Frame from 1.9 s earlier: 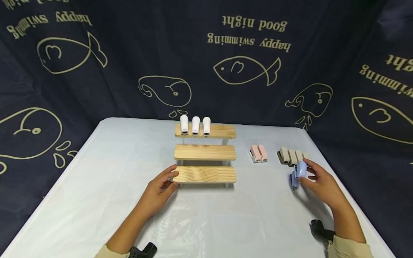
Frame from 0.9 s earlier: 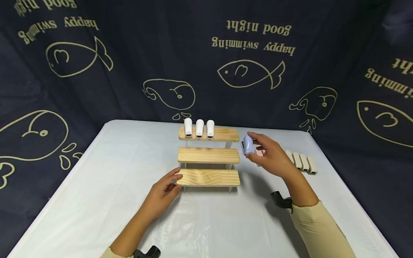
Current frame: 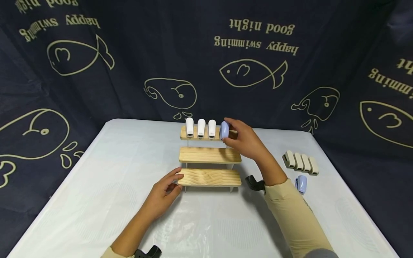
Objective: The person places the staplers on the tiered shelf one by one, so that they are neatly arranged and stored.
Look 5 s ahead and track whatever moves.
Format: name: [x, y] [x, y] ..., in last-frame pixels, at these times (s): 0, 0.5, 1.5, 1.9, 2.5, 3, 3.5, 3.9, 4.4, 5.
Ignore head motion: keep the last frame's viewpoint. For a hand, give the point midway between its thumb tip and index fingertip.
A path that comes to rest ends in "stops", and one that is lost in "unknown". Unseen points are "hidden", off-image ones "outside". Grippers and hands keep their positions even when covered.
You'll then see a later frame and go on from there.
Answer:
right hand: [224, 129] [223, 127] [253, 138] [290, 159] [310, 179] [303, 183] [302, 185] [303, 186] [303, 186] [302, 182]

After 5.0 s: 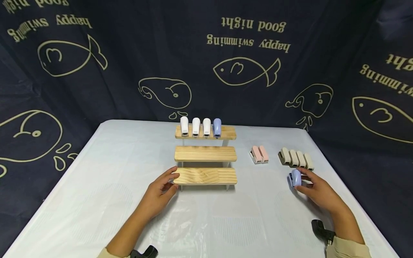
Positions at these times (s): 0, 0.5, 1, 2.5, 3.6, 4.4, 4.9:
blue mini stapler: [296, 178] [286, 174] [273, 157] [230, 128] stops
right hand: [297, 179] [288, 174] [274, 157] [230, 128] [244, 133] [266, 152] [263, 154]

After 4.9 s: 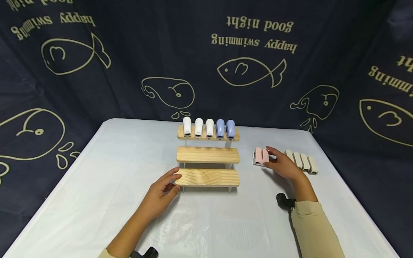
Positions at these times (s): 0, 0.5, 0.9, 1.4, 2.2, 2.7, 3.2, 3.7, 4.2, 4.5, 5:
pink mini stapler: [266, 156] [265, 157] [264, 158] [265, 158] [266, 149] [258, 148] [244, 153] [226, 157] [207, 155] [198, 156] [189, 157]
right hand: [267, 156] [265, 157] [265, 158] [265, 157] [267, 148] [259, 149] [244, 154] [225, 156] [206, 155] [196, 157] [188, 156]

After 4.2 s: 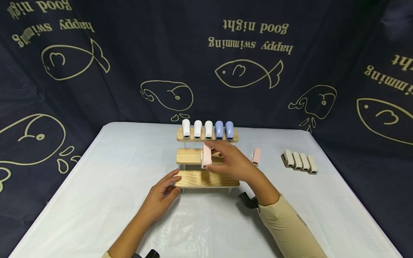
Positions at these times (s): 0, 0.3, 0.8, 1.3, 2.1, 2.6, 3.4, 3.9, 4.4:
pink mini stapler: [206, 156] [197, 158] [188, 159] [186, 155] [185, 152] stops
right hand: [205, 156] [195, 158] [187, 158] [186, 155] [184, 154] [196, 151] [256, 141] [258, 150] [257, 155]

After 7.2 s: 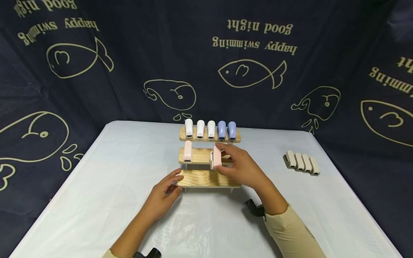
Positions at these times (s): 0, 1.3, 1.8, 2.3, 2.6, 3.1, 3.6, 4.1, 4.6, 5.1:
pink mini stapler: [216, 158] [200, 153] stops
right hand: [216, 156] [199, 155] [198, 153] [199, 153] [199, 153] [200, 153] [209, 159] [254, 155] [295, 157] [313, 166]

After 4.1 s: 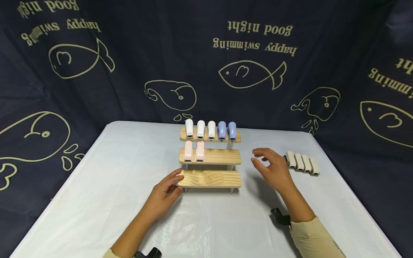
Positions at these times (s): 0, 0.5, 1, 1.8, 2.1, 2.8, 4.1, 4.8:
beige mini stapler: [314, 166] [314, 167] [315, 167] [312, 166] [312, 167] [311, 166] [315, 161] [281, 150]
right hand: [254, 156] [294, 157] [313, 166] [311, 168] [312, 168] [313, 165] [317, 160] [283, 149]

